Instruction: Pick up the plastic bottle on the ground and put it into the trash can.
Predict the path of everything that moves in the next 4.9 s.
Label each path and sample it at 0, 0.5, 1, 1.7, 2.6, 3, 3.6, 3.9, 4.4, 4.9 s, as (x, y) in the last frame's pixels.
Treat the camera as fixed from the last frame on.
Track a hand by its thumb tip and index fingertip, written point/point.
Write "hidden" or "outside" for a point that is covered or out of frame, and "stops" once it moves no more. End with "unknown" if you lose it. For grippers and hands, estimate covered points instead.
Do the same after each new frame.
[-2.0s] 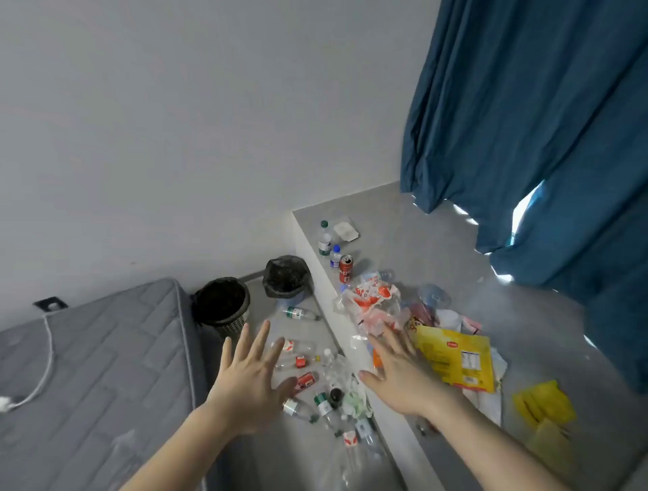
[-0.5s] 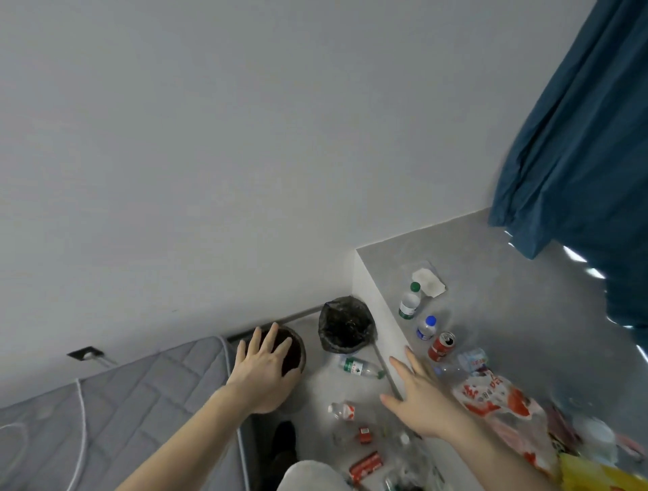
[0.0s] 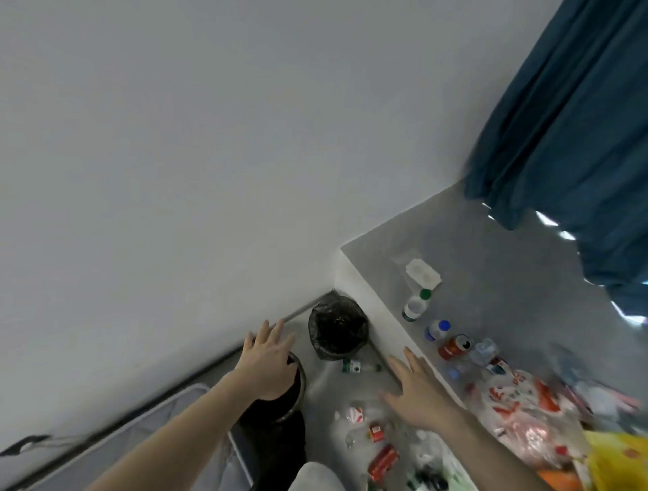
green-capped water bottle: (416, 306) (416, 306) (416, 306) (416, 306) (418, 319) (379, 325) (245, 359) (242, 356) (250, 355) (251, 355)
blue-capped bottle with blue label: (436, 331) (436, 331) (436, 331) (436, 331) (443, 334) (430, 337) (316, 349) (285, 352) (273, 356) (268, 358)
left hand: (294, 359)/(293, 329) (342, 344)/(350, 315) (378, 323)/(386, 302) (412, 300)/(431, 280) (423, 333)/(431, 320) (381, 331)/(377, 318) (247, 361)/(243, 355) (243, 361)/(241, 354) (251, 360)/(249, 354) (252, 361)/(252, 353)
right hand: (379, 387)/(390, 351) (435, 395)/(449, 362) (465, 383)/(486, 352) (443, 334)/(456, 321) (437, 333)/(437, 329) (427, 338)/(429, 329) (313, 341)/(309, 331) (283, 345)/(281, 339) (272, 353)/(268, 349) (268, 359)/(263, 354)

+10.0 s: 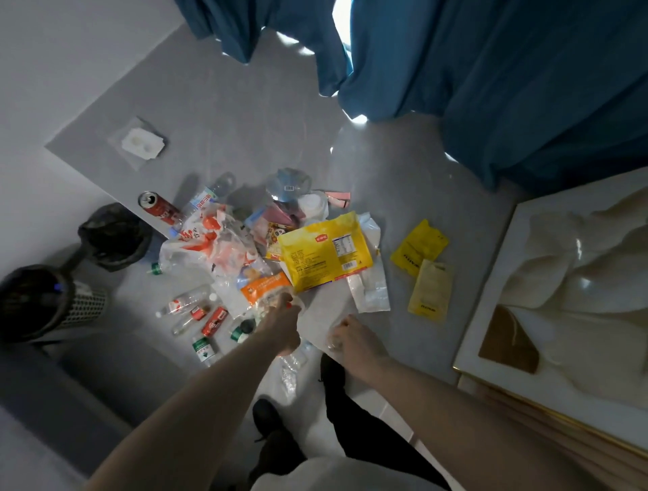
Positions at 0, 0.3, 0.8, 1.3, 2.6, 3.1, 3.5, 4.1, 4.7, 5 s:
red-capped clear bottle: (287, 303) (298, 335) (249, 367) (169, 412) outside outside outside outside outside (25, 314)
yellow-capped bottle with red label: (335, 340) (366, 349) (332, 339) (258, 368) (85, 395) (4, 358) outside outside outside (40, 291)
left hand: (290, 333)/(298, 309) (293, 350)/(306, 327) (255, 405)/(253, 373) (155, 458)/(155, 423) outside outside outside outside outside (1, 314)/(9, 310)
right hand: (347, 348)/(337, 341) (374, 361)/(367, 349) (333, 348)/(319, 341) (245, 391)/(231, 379) (13, 426)/(12, 409) outside outside outside outside (9, 286)/(7, 282)

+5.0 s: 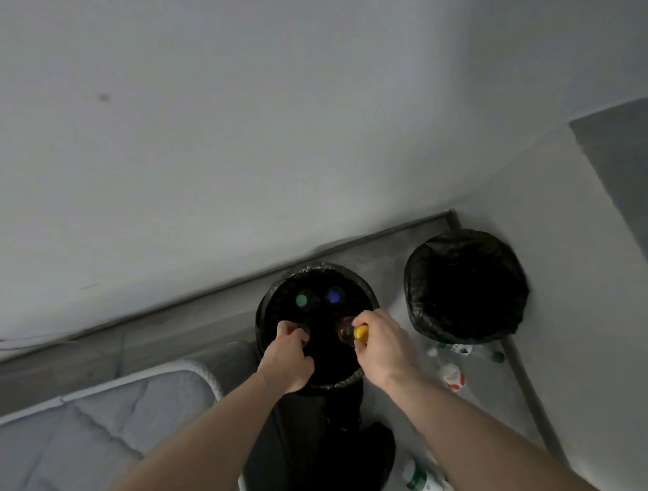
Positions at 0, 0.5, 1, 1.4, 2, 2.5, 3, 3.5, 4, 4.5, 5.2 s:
yellow-capped bottle with red label: (351, 331) (341, 319) (347, 327) stops
green-capped water bottle: (422, 479) (422, 479) (422, 479) (422, 479) (422, 479) (422, 479) (422, 479) (416, 475) outside outside hidden
left hand: (306, 355)/(305, 337) (299, 338)/(303, 322) (295, 346)/(309, 324) (331, 419)/(352, 378) outside outside outside outside outside unknown
right hand: (357, 336)/(353, 322) (342, 321)/(337, 306) (349, 343)/(345, 319) outside/(479, 487) outside outside outside outside outside unknown

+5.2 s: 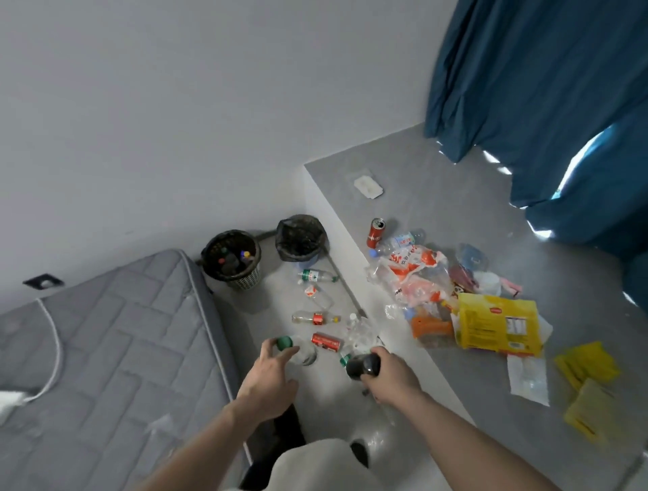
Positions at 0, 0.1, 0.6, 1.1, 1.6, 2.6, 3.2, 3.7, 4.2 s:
green-capped water bottle: (297, 350) (281, 338) (255, 294) (230, 254) (202, 231) (201, 217) (211, 241) (217, 251) (220, 260)
dark bottle with black cap: (362, 365) (343, 355) (306, 289) (284, 241) (254, 206) (237, 198) (230, 225) (228, 241) (232, 254)
left hand: (290, 381)/(295, 348) (273, 367)/(278, 336) (245, 306)/(251, 282) (225, 262)/(222, 246) (194, 233)/(197, 223) (199, 224)/(204, 218) (213, 251)/(216, 247) (220, 263)/(221, 258) (221, 276)/(223, 264)
right hand: (361, 377)/(367, 355) (341, 366)/(348, 348) (308, 296)/(313, 279) (282, 247)/(287, 233) (254, 212)/(260, 203) (240, 207)/(245, 202) (234, 236)/(238, 230) (233, 252)/(234, 246) (239, 265)/(238, 258)

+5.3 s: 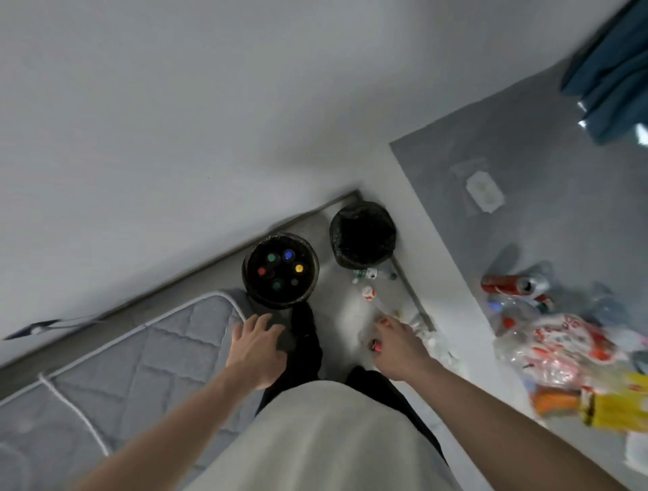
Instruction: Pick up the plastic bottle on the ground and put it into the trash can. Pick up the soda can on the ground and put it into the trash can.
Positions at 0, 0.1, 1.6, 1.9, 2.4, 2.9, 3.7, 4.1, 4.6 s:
pale blue bottle with barcode label: hidden hidden (465, 407) (465, 407) (465, 407) (465, 407) (465, 407) (458, 394) (475, 418)
left hand: (281, 351)/(283, 324) (291, 353)/(294, 325) outside/(572, 479) outside outside outside (463, 476)/(470, 451) (458, 446)/(460, 426) (466, 422)/(447, 415)
right hand: (376, 352)/(374, 328) (389, 365)/(390, 335) outside outside outside outside (498, 468)/(492, 443) (461, 421)/(457, 411) (486, 452)/(477, 438)

